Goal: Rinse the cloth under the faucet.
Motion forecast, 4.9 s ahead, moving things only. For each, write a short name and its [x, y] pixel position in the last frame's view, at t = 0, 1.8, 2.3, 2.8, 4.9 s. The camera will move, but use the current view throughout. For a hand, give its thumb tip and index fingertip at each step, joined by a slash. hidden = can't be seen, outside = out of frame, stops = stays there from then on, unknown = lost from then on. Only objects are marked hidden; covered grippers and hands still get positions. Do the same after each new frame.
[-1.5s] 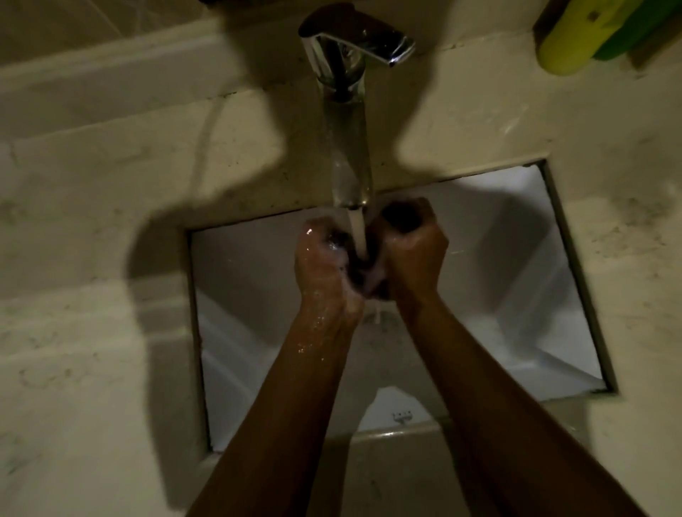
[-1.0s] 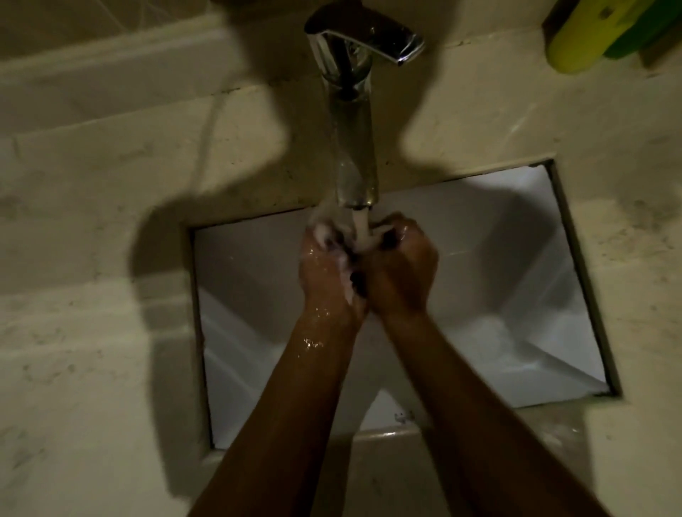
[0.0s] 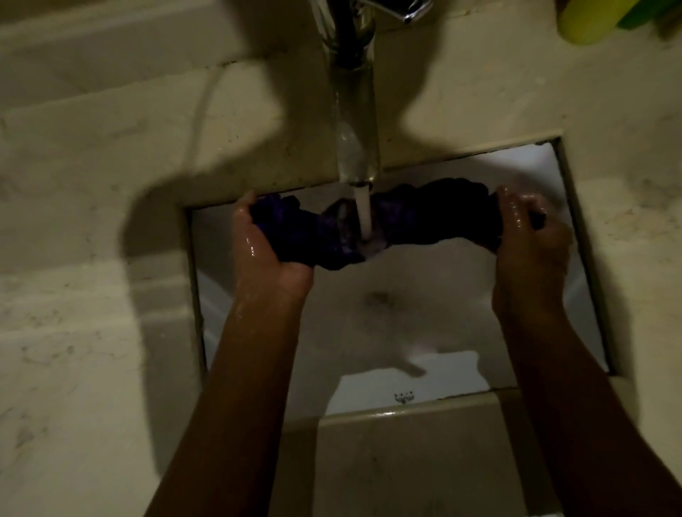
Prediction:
dark purple cloth: [378, 221] [374, 247] [375, 256] [376, 265] hidden
left hand: [265, 189]/[287, 186] [349, 209]/[372, 207] unknown
right hand: [501, 189]/[495, 194] [377, 200]/[381, 187] unknown

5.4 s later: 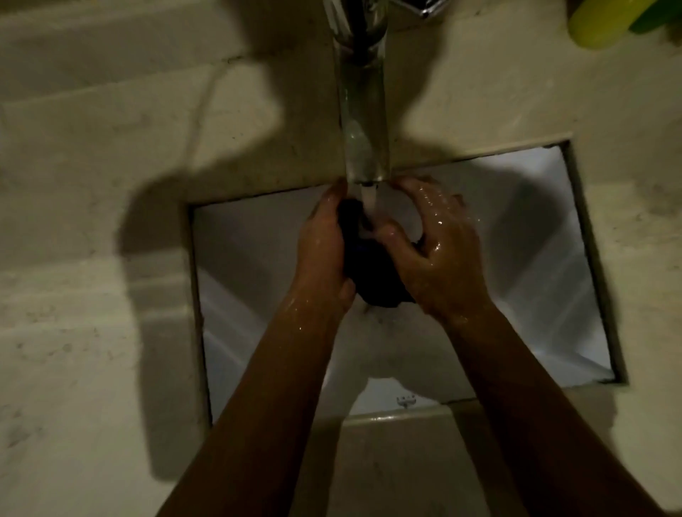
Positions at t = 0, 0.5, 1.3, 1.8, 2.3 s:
dark purple cloth: hidden [400, 233] [352, 251] [360, 259] [361, 301]

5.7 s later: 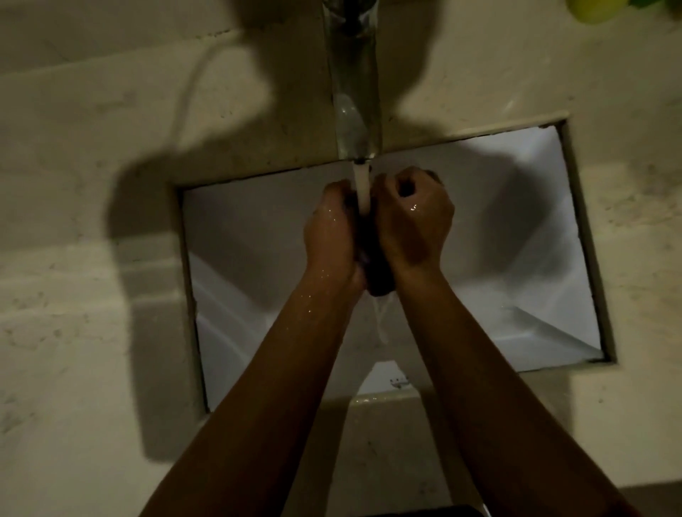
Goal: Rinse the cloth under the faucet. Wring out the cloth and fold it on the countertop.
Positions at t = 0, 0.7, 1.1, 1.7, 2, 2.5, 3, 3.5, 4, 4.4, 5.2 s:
dark purple cloth: [372, 250] [386, 250] [346, 248] [365, 274] [455, 384] [435, 399] [655, 398] outside [554, 325] [477, 364] [474, 386]
left hand: [335, 189]/[353, 193] [381, 177]/[391, 195] [317, 151]/[343, 181] [334, 13]/[349, 127] unknown
right hand: [384, 174]/[386, 198] outside [425, 1]/[406, 52] [337, 364]/[369, 142] [431, 487]/[465, 162] [428, 429]/[507, 321] outside outside [621, 344]/[589, 229] [539, 465]/[458, 306] [519, 373]/[465, 316]

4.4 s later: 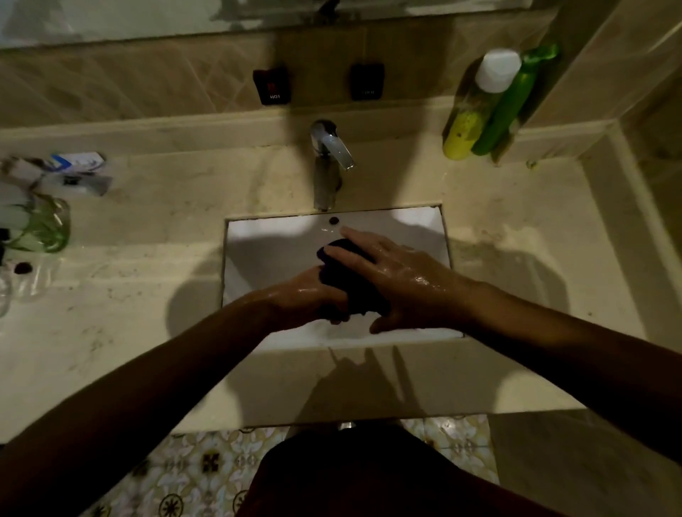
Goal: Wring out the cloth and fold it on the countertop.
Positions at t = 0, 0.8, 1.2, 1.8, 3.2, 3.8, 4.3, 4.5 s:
dark purple cloth: [348, 280] [349, 293] [353, 288] [356, 283] [370, 274] [372, 278] [364, 277] [368, 289]
left hand: [350, 308]/[362, 299] [359, 319]/[364, 315] [353, 320]/[361, 303] [355, 287]/[348, 267] [375, 320]/[376, 316] [376, 305]/[369, 298] [366, 288]/[353, 280] [371, 300]/[363, 285]
right hand: [371, 325]/[330, 243] [374, 296]/[346, 262] [359, 293]/[351, 271] [370, 301]/[369, 299] [384, 300]/[347, 250] [378, 279]/[369, 254] [375, 295]/[377, 289] [386, 308]/[383, 307]

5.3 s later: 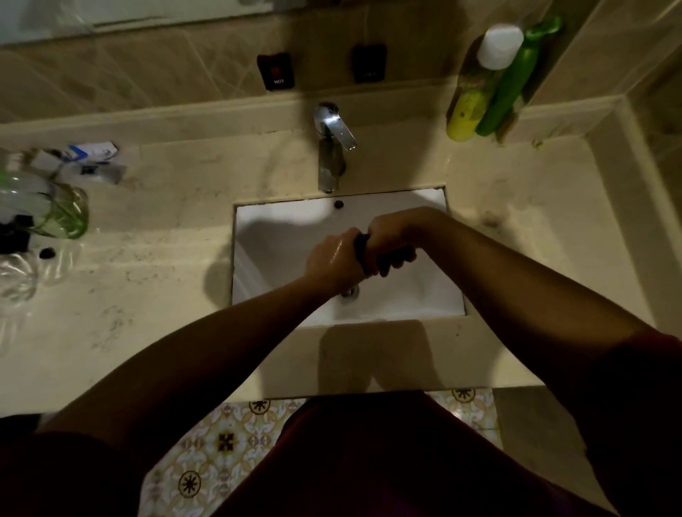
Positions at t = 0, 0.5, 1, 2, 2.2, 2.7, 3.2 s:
dark purple cloth: [368, 252] [374, 245] [382, 262] [363, 260] [361, 264] [368, 270] [351, 210]
left hand: [372, 260]/[362, 242] [390, 262]/[390, 260] [395, 304]/[413, 296] [365, 278]/[361, 265] [363, 276]/[357, 266] [367, 270]/[369, 250] [359, 236]/[357, 241]
right hand: [368, 268]/[373, 265] [398, 259]/[358, 213] [402, 246]/[373, 204] [384, 275]/[378, 266] [386, 285]/[380, 279] [383, 298]/[381, 292] [391, 265]/[352, 214]

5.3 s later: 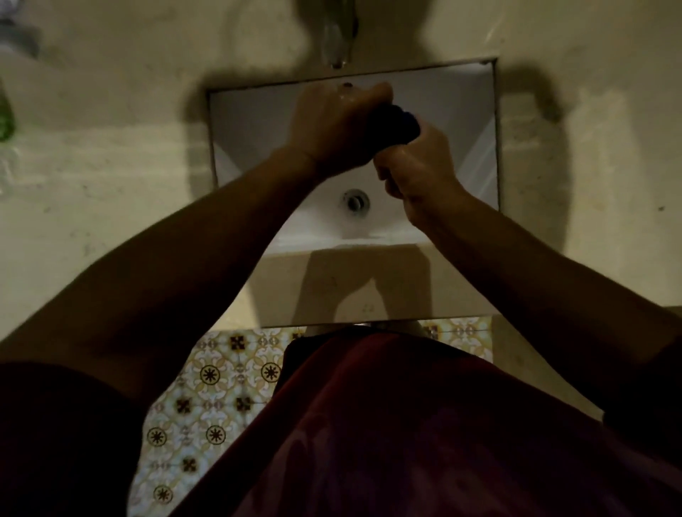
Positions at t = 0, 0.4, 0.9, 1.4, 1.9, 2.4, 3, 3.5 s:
dark purple cloth: [392, 128] [411, 123] [522, 109] [532, 215] outside outside outside outside
left hand: [399, 154]/[373, 149] [399, 149]/[401, 82] [544, 65]/[525, 56] [489, 84]/[527, 55] [348, 284]/[326, 257] outside unknown
right hand: [377, 155]/[380, 132] [400, 175]/[400, 151] [563, 174]/[545, 108] outside/[671, 149] outside unknown

